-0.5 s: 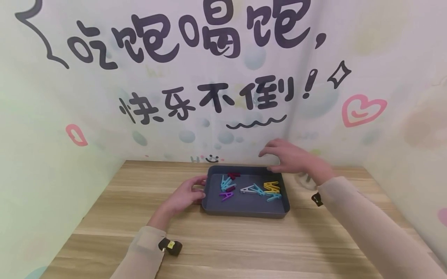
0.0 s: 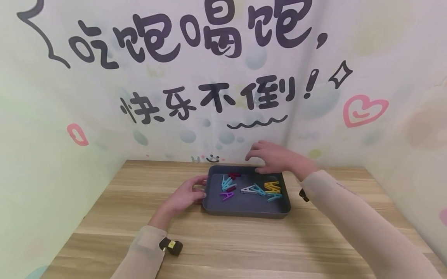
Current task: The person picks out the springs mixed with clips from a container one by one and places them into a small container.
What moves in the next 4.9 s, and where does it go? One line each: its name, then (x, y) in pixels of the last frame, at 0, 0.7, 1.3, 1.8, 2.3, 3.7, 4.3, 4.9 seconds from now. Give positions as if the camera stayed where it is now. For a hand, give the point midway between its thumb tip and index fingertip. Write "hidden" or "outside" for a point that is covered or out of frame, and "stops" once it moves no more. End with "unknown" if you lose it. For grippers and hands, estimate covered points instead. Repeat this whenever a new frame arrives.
short dark red spring: (237, 175) (237, 175) (237, 175) (238, 174) (241, 174) (256, 169) (272, 167) (287, 165)
right hand: (251, 166) (238, 170) (237, 175) (237, 176) (242, 179) (253, 171) (270, 169) (285, 168)

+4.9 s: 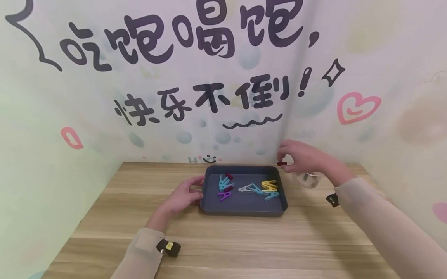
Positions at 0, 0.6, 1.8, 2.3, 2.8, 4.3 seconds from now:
short dark red spring: (282, 164) (298, 163) hidden hidden hidden hidden
right hand: (281, 166) (297, 166) (311, 161) (298, 159) (279, 158) (235, 168)

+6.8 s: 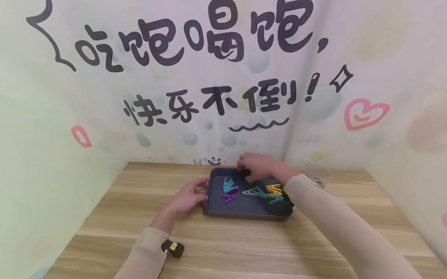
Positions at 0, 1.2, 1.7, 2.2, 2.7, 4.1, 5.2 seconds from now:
short dark red spring: (243, 173) (267, 171) (284, 170) (302, 170) (317, 168) hidden hidden
right hand: (241, 176) (266, 174) (284, 173) (300, 173) (316, 171) (295, 166) (260, 175)

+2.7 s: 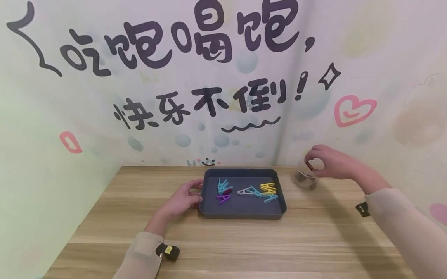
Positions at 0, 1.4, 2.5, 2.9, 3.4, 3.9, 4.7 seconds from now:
right hand: (308, 169) (288, 165) (253, 175) (243, 177) (232, 186) (230, 193) (231, 194)

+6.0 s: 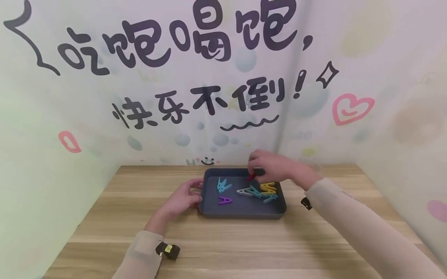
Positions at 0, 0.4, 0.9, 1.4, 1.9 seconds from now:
short dark red spring: (251, 177) (260, 174) (273, 170) (288, 168) (302, 164)
right hand: (254, 177) (263, 175) (275, 171) (290, 169) (304, 166)

